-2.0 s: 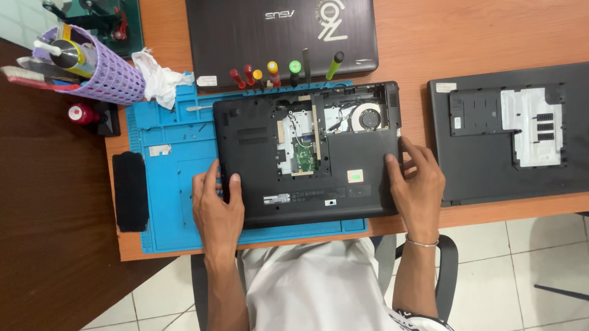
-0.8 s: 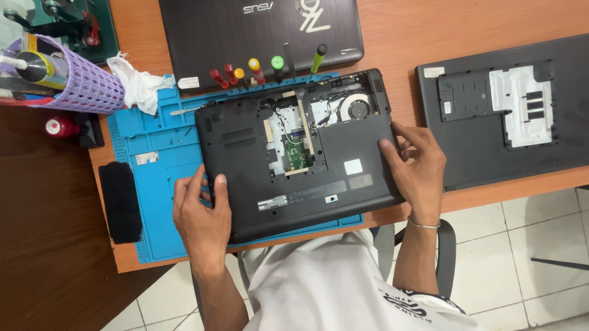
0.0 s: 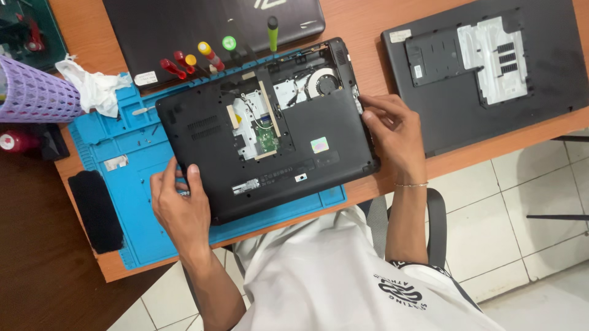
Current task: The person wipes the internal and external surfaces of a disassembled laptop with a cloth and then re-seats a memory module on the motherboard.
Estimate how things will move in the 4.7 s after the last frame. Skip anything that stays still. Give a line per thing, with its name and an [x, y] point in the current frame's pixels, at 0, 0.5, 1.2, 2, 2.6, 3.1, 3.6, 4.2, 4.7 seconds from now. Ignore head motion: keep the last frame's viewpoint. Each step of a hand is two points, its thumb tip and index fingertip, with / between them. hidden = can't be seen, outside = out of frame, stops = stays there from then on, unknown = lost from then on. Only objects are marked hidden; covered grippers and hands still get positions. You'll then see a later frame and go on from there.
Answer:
black laptop bottom cover: [271, 132] [273, 131] [280, 140] [282, 155] [262, 134] [277, 205] [264, 167] [266, 147] [262, 141]
left hand: [194, 168]/[175, 156] [197, 165]/[179, 154] [183, 185]/[170, 183] [143, 218]/[158, 212] [121, 256]/[109, 229] [175, 213]/[163, 186] [171, 174]/[155, 159] [178, 145]/[152, 133] [180, 140]/[156, 131]
right hand: [365, 116]/[362, 96] [363, 124]/[368, 99] [373, 157]/[389, 106] [462, 166]/[404, 99] [382, 172]/[374, 137] [379, 153]/[360, 128] [360, 132]/[362, 109] [351, 104]/[358, 84] [344, 101]/[353, 82]

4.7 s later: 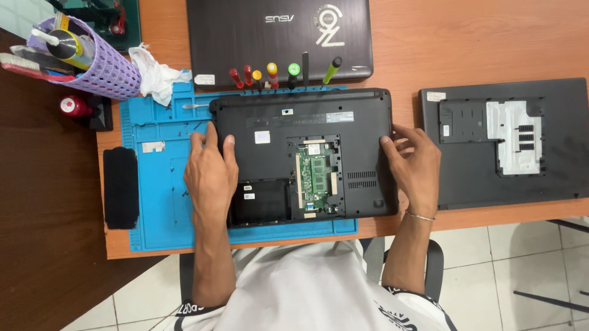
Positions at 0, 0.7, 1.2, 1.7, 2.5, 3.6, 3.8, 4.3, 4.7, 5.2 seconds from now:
black laptop bottom cover: [304, 158] [308, 158] [311, 159] [323, 172] [327, 187] [334, 189] [333, 190] [331, 197] [363, 202] [251, 196]
black laptop body with exposed motherboard: [311, 165] [315, 166] [318, 174] [324, 189] [326, 201] [329, 204] [328, 205] [325, 207] [333, 218] [325, 223]
left hand: [231, 139]/[210, 126] [230, 134]/[211, 123] [209, 126]/[203, 108] [193, 162]/[193, 137] [194, 184]/[201, 153] [288, 179]/[279, 158] [304, 179]/[291, 163] [357, 182]/[331, 167] [394, 192]/[360, 169] [430, 200]/[398, 167]
right hand: [384, 140]/[395, 126] [379, 111]/[391, 106] [409, 102]/[398, 96] [472, 147]/[470, 111] [485, 172]/[470, 143] [480, 181]/[463, 148] [476, 181]/[462, 147] [470, 182]/[455, 146] [461, 183]/[447, 146] [461, 187]/[444, 149]

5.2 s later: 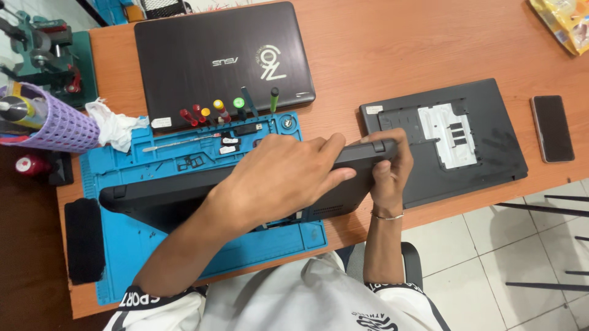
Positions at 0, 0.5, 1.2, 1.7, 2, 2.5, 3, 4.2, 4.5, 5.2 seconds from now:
black laptop bottom cover: [204, 200] [203, 198] [235, 191] [239, 190] [237, 189] [237, 188] [241, 187] [287, 184] [274, 182] [268, 182]
black laptop body with exposed motherboard: [281, 221] [287, 219] hidden hidden hidden hidden hidden [273, 207] [273, 205] [264, 204]
left hand: [352, 175]/[325, 154] [357, 174]/[327, 156] [359, 171]/[350, 150] [369, 164]/[361, 145] [370, 160]/[358, 147] [362, 166]/[342, 152] [358, 169]/[341, 149] [297, 155]/[259, 152] [246, 149]/[221, 156] [111, 144]/[148, 154]
right hand: [384, 165]/[373, 140] [380, 169]/[370, 143] [387, 160]/[376, 145] [386, 163]/[375, 141] [381, 166]/[367, 145] [385, 162]/[372, 145] [386, 154]/[377, 137] [368, 148]/[372, 132] [365, 148]/[375, 131] [368, 146]/[381, 123]

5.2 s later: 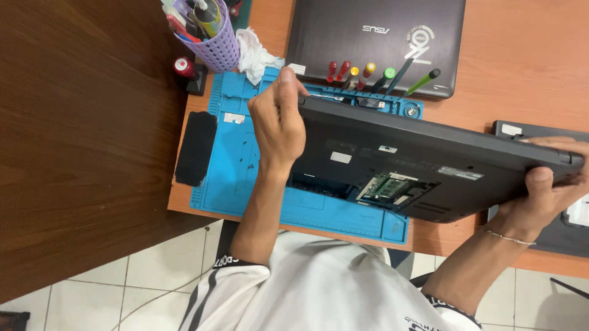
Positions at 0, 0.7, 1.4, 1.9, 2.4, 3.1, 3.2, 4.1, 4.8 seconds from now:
black laptop bottom cover: [405, 167] [403, 165] [398, 167] [395, 168] [406, 175] [400, 191] [420, 177] [429, 173] [431, 166]
black laptop body with exposed motherboard: [390, 187] [388, 184] [386, 184] [386, 187] [400, 190] [396, 201] [405, 203] [437, 161] [439, 152]
left hand: [287, 75]/[302, 96] [275, 102]/[291, 106] [270, 147]/[291, 135] [256, 147]/[289, 158] [299, 113]/[296, 86] [415, 178]/[378, 151] [427, 195]/[406, 157] [429, 190]/[430, 151] [434, 179]/[435, 146]
right hand: [532, 173]/[544, 153] [532, 167]/[537, 149] [527, 173]/[534, 154] [529, 179]/[537, 154] [526, 188]/[528, 166] [502, 194]/[512, 168] [499, 199]/[512, 170] [452, 192]/[482, 156] [449, 181]/[475, 150]

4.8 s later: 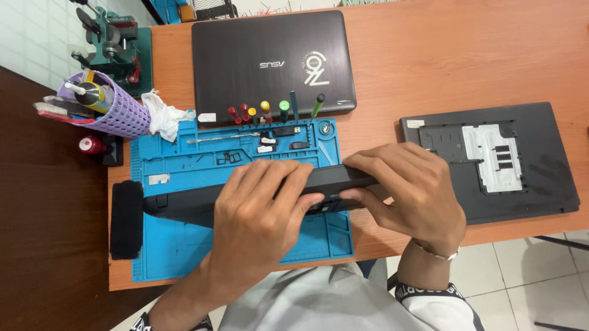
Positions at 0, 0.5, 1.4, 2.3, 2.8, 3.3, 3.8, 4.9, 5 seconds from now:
black laptop bottom cover: [318, 187] [343, 185] [270, 203] [230, 205] [295, 199] [344, 192] [278, 188] [324, 197] [322, 197]
black laptop body with exposed motherboard: [320, 172] [346, 169] [269, 187] [228, 191] [294, 184] [345, 175] [280, 166] [317, 212] [317, 212]
left hand: [320, 199]/[307, 171] [340, 202]/[332, 165] [383, 192]/[375, 158] [342, 202]/[327, 167] [248, 216]/[232, 185] [344, 206]/[316, 188] [431, 183]/[404, 150] [399, 148]/[374, 138] [397, 149]/[372, 140]
right hand: [345, 193]/[351, 161] [361, 194]/[374, 158] [408, 182]/[405, 153] [424, 186]/[417, 158] [427, 191]/[419, 162] [427, 190]/[414, 161] [416, 180]/[411, 143] [389, 184]/[377, 178] [388, 183]/[376, 179]

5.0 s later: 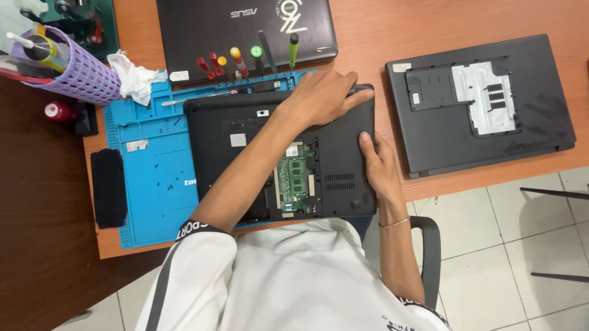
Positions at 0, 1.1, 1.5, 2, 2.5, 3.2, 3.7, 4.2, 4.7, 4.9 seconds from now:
black laptop bottom cover: [296, 154] [293, 147] [293, 158] [294, 155] [283, 144] [268, 143] [264, 137] stops
black laptop body with exposed motherboard: [292, 170] [286, 165] [287, 172] [289, 170] [282, 147] [269, 143] [267, 138] stops
left hand: [370, 96]/[346, 90] [360, 71]/[349, 77] [379, 121]/[353, 122] [380, 112]/[355, 111] [335, 209]/[340, 158] [316, 177]/[327, 154] [318, 171]/[325, 148] [341, 175]/[340, 146] [341, 174]/[338, 147] [333, 172]/[340, 151]
right hand: [363, 134]/[353, 132] [347, 163]/[348, 153] [348, 163]/[346, 155] [353, 168]/[350, 160] [366, 160]/[370, 134] [364, 180]/[373, 157] [360, 171]/[369, 151] [363, 174]/[378, 142] [366, 180]/[369, 146] [394, 175]/[368, 143]

